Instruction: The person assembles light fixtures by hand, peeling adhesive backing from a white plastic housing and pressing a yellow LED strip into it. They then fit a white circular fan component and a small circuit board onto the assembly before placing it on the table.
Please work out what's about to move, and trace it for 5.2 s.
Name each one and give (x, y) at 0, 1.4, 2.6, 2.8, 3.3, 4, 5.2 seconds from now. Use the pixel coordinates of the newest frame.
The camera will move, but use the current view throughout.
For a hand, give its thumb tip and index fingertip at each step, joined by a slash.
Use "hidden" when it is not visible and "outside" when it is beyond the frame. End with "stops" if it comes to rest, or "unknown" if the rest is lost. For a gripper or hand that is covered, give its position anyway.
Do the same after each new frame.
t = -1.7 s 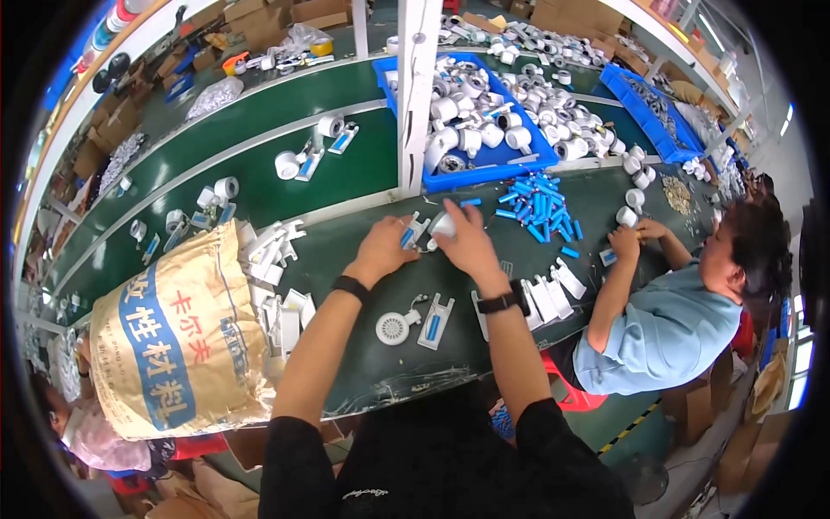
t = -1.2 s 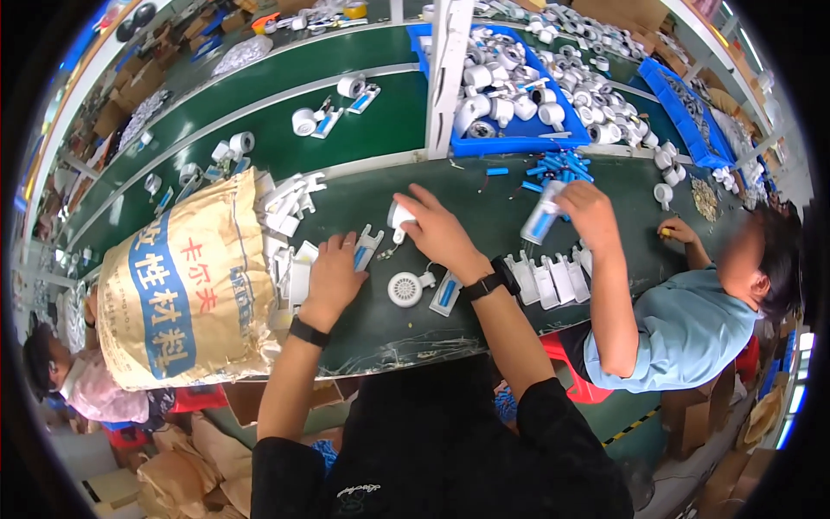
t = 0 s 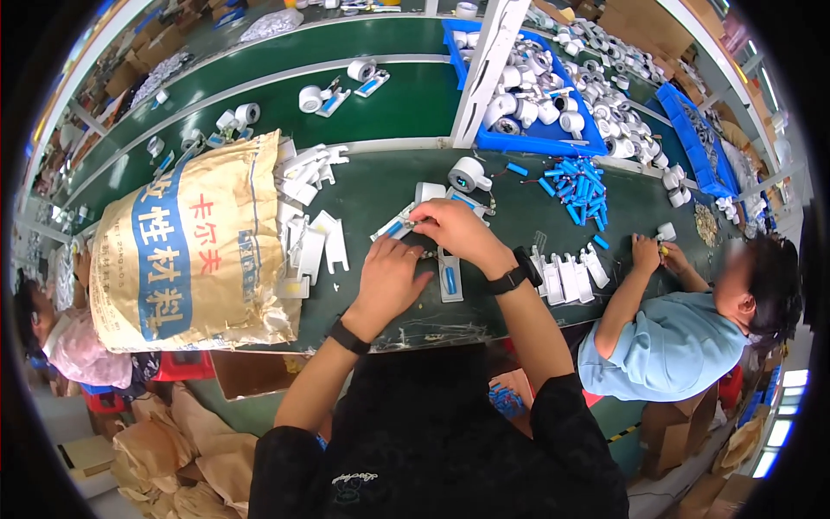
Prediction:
white fan head wired to battery housing: (429, 196) (440, 217) (440, 224) (440, 225) (430, 227) stops
left hand: (430, 276)/(425, 248) (408, 305)/(412, 295) (405, 305)/(406, 294) stops
right hand: (420, 228)/(415, 218) (434, 270)/(434, 262) (433, 275)/(433, 268) stops

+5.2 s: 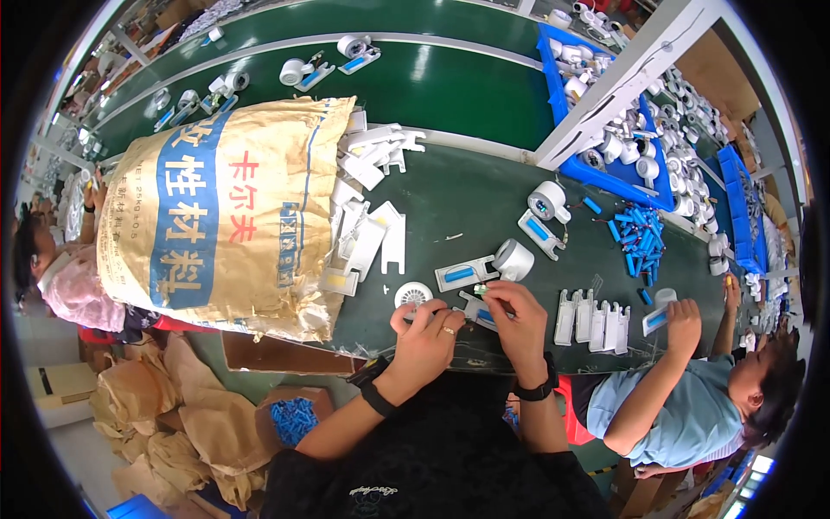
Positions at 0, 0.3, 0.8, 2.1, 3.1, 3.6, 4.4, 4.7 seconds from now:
white fan head wired to battery housing: (512, 259) (506, 263) (491, 190) (349, 76) stops
white fan head wired to battery housing: (414, 297) (414, 297) (414, 297) (412, 292) (432, 288) (430, 292) (438, 298) (445, 298)
left hand: (455, 327)/(461, 320) (459, 331)/(464, 315) (430, 211)/(424, 194) (419, 314)/(401, 272) (438, 322)/(426, 252) (431, 325)/(426, 259) (430, 325)/(436, 264) (439, 326)/(448, 265)
right hand: (492, 300)/(493, 292) (510, 269)/(515, 250) (506, 162)/(504, 154) (456, 314)/(463, 293) (496, 330)/(497, 315) (487, 332)/(488, 321) stops

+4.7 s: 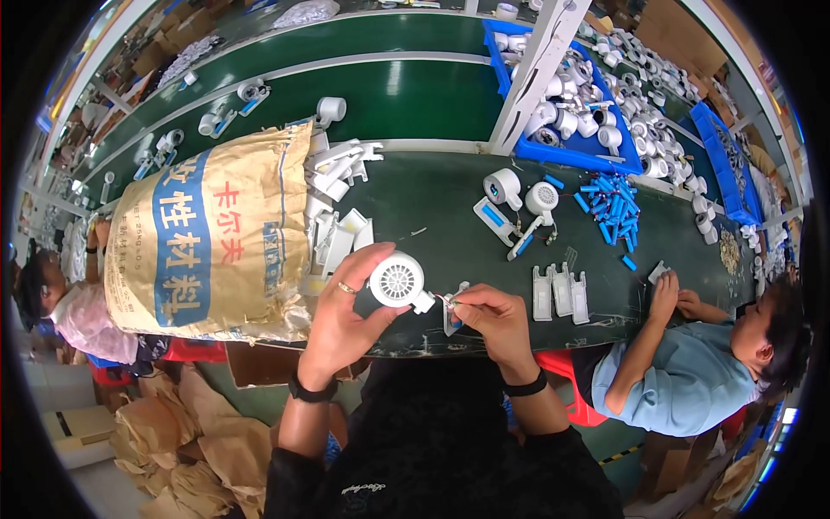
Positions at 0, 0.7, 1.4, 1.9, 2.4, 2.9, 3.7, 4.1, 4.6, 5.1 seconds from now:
white fan head wired to battery housing: (398, 282) (393, 263) (404, 224) (405, 52) (275, 97) stops
white fan head wired to battery housing: (502, 187) (502, 187) (502, 187) (502, 187) (502, 187) (438, 170) (421, 170) stops
white fan head wired to battery housing: (542, 199) (542, 199) (542, 199) (542, 199) (548, 198) (548, 196) (533, 194) (533, 197) (519, 206) (487, 182)
left hand: (400, 309)/(392, 250) (406, 276)/(379, 230) (411, 216)/(388, 188) (390, 83)/(372, 65) (421, 114)/(411, 109) (444, 176)/(423, 152) (422, 198)/(410, 198) (418, 215)/(420, 201) (416, 209)/(418, 209) (416, 204)/(421, 203)
right hand: (456, 311)/(452, 302) (457, 315)/(452, 285) (462, 261)/(458, 236) (481, 212)/(487, 184) (517, 216)/(525, 202) (534, 211)/(537, 203) (502, 247)/(509, 230) (483, 255)/(490, 234) (504, 247)/(513, 234) (482, 208)/(481, 203)

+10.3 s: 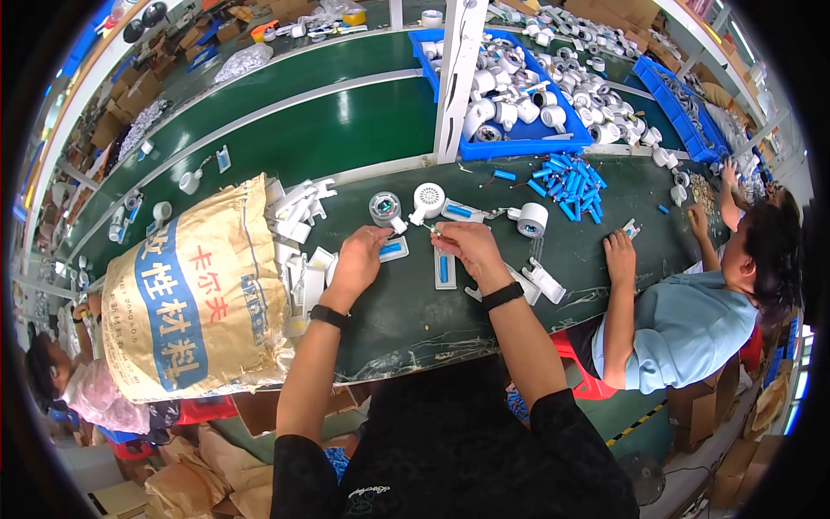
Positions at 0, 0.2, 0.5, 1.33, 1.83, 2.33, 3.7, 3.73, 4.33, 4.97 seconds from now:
white fan head wired to battery housing: (385, 209) (386, 210) (385, 213) (352, 140) (259, 114) stops
white fan head wired to battery housing: (428, 200) (428, 200) (427, 203) (380, 136) (296, 110) stops
white fan head wired to battery housing: (532, 219) (532, 219) (532, 219) (532, 219) (532, 219) (517, 214) (429, 210) (429, 210) (430, 204) (373, 135)
white plastic housing: hidden hidden hidden (499, 297) (499, 297) (499, 297) (572, 250) (572, 248) (578, 255) (578, 255)
white plastic housing: (545, 282) (545, 282) (545, 282) (545, 282) (545, 282) (545, 282) (617, 275) (619, 272) (617, 261) (617, 261)
left hand: (383, 239)/(389, 231) (382, 239)/(389, 232) (382, 241)/(388, 234) (360, 163)/(343, 146) (376, 135)/(370, 127) (495, 226)/(495, 202) (393, 268)/(383, 247) (393, 267)/(384, 247) (445, 210)/(411, 188) (376, 154)/(361, 134)
right hand: (441, 225)/(436, 227) (441, 226)/(436, 227) (440, 227)/(436, 229) (373, 151)/(380, 141) (528, 190)/(534, 173) (507, 220)/(519, 194) (562, 256)/(587, 232) (567, 253)/(592, 229) (442, 248)/(446, 240) (401, 173)/(405, 172)

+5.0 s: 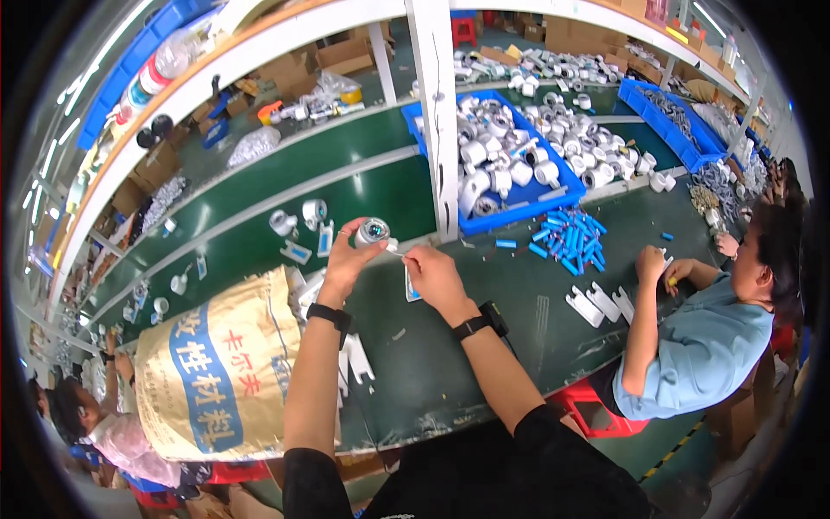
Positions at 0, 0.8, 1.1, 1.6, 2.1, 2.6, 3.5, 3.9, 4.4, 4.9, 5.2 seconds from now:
white fan head wired to battery housing: (314, 211) (314, 211) (314, 211) (314, 211) (282, 214) (280, 222) (258, 233) (265, 235) (258, 242) stops
white fan head wired to battery housing: (373, 235) (344, 195) (345, 197) (322, 194) stops
white housing with yellow LED strip: hidden hidden hidden (357, 359) (357, 359) (357, 359) (357, 359) (357, 359) (357, 359) (357, 359) (339, 344)
left hand: (382, 244)/(367, 224) (357, 216)/(342, 204) (353, 217)/(338, 207) (268, 238)/(264, 245) (276, 235)/(276, 241) (269, 241)/(272, 238) (276, 248)/(283, 246) (264, 243)/(269, 248) (253, 253)/(257, 253) (229, 222)/(232, 220) (333, 381)/(317, 365)
right hand: (407, 260)/(410, 259) (373, 220)/(376, 221) (371, 221)/(376, 218) (353, 313)/(351, 307) (364, 320)/(361, 312) (365, 321)/(362, 313) (373, 320)/(370, 315) (363, 320)/(361, 315) (363, 321)/(361, 317) (360, 321)/(359, 314) (348, 357)/(354, 325)

